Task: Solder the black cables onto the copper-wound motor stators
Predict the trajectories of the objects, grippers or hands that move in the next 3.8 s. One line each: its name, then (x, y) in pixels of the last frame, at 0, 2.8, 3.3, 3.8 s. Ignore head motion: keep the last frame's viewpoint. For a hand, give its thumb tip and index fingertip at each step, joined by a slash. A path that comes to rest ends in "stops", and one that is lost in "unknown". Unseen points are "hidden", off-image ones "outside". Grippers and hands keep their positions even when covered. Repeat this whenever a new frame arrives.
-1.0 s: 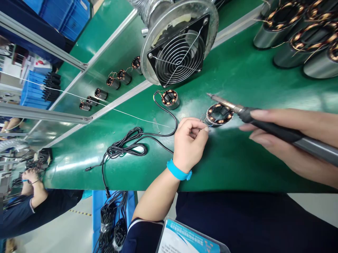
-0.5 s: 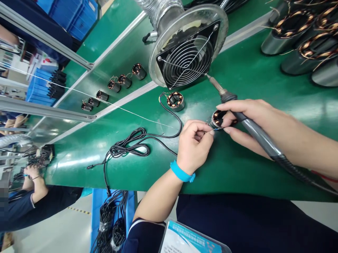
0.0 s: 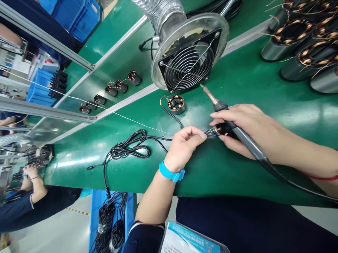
soldering iron: (239, 132) hidden hidden (254, 113)
copper-wound motor stator: (222, 130) (159, 114) stops
left hand: (216, 133)/(202, 139) (155, 110)/(154, 107) stops

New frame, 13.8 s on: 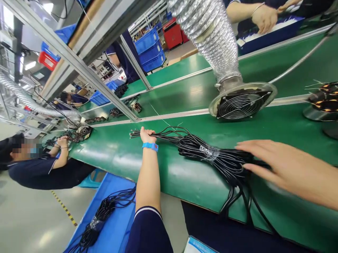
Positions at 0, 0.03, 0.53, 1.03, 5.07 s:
bundle of black cables: (211, 153) (211, 153) (209, 148) (203, 148) (179, 149)
clear plastic wrap: (209, 152) (208, 152) (203, 148) (198, 150) outside
left hand: (141, 122)/(145, 130) (141, 123)/(145, 131) (144, 127)/(147, 135) (144, 127)/(147, 135) (318, 116)/(271, 134)
right hand: (244, 165)/(232, 151) (234, 165)/(225, 152) (211, 145)/(214, 143) (207, 153)/(221, 157) unknown

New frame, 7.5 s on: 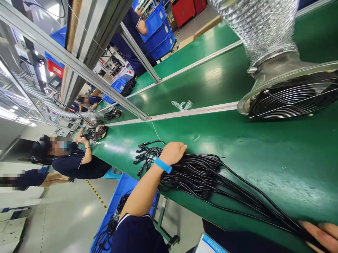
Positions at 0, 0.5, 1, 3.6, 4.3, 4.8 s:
bundle of black cables: (193, 174) (191, 171) (189, 170) (220, 181) stops
coiled black power cable: hidden hidden (189, 150) (188, 139) (183, 136) (183, 136)
left hand: (185, 144)/(183, 153) (181, 153)/(186, 147) (178, 149)/(182, 148) (325, 177)/(312, 178) (313, 145)/(300, 150) (293, 154)/(295, 162)

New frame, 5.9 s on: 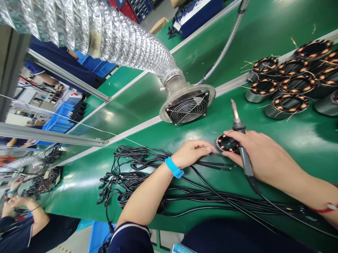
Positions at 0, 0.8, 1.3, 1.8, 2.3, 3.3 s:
soldering iron: (243, 149) (241, 149) (271, 150) (267, 152) (256, 155) (275, 143)
copper-wound motor stator: (228, 144) (226, 146) (233, 138) stops
left hand: (220, 151)/(214, 153) (216, 142)/(211, 149) (214, 160)/(210, 160) (220, 160)/(207, 153) (230, 154)/(209, 155) (213, 143)/(206, 147)
right hand: (224, 150)/(221, 135) (224, 152)/(219, 140) (243, 148)/(235, 133) (233, 150)/(236, 134) (223, 151)/(225, 132) (246, 136)/(241, 119)

